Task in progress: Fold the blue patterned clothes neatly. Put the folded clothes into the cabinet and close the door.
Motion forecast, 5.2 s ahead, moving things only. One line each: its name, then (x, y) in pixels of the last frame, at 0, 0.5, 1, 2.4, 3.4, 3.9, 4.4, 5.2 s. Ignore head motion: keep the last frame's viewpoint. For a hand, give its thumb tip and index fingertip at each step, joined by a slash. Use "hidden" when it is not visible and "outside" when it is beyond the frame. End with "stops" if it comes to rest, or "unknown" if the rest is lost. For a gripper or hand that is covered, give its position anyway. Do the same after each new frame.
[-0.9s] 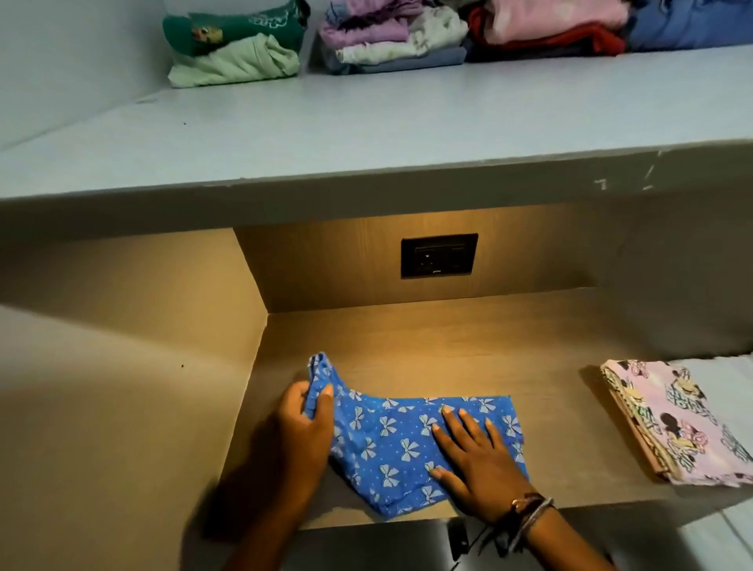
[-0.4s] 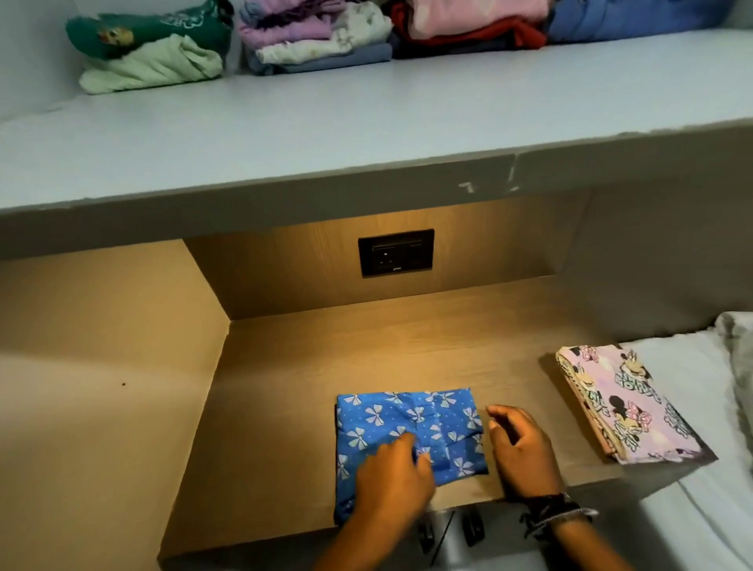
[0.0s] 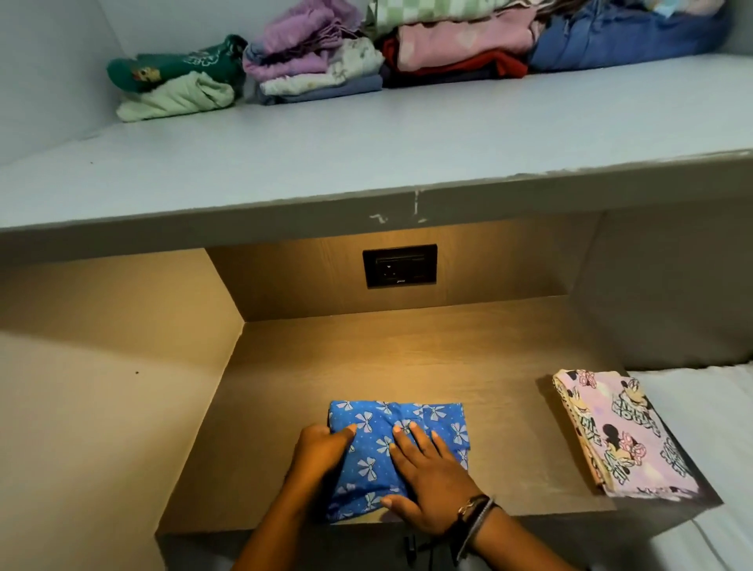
blue bow-patterned garment: (394, 453) (436, 445) (426, 452) (620, 428) hidden outside outside hidden
folded pink Minnie Mouse clothes: (624, 433) (624, 433) (624, 433) (576, 408) hidden outside outside hidden
left hand: (356, 430)/(350, 446) (437, 410)/(425, 394) (397, 416)/(383, 412) (619, 413)/(602, 433) unknown
right hand: (379, 495)/(388, 444) (443, 431)/(427, 420) (449, 453)/(452, 424) (637, 421)/(631, 425) unknown

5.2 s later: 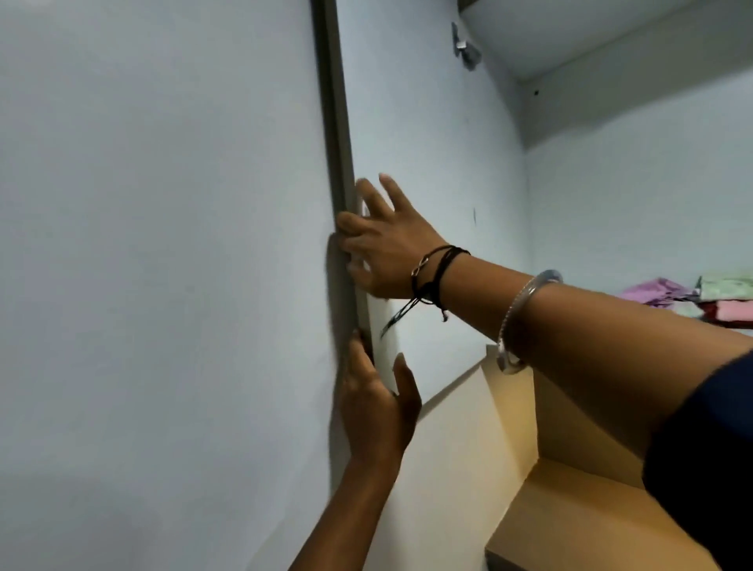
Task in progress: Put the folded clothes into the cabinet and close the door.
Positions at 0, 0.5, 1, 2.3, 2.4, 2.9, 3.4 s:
gray-brown wooden cabinet door: (414, 194) (558, 186) (587, 210) (697, 208) stops
left hand: (400, 353)/(366, 336) (681, 353)/(562, 305) (743, 333)/(647, 289) unknown
right hand: (354, 270)/(357, 250) (565, 209)/(582, 138) (659, 219)/(671, 159) unknown

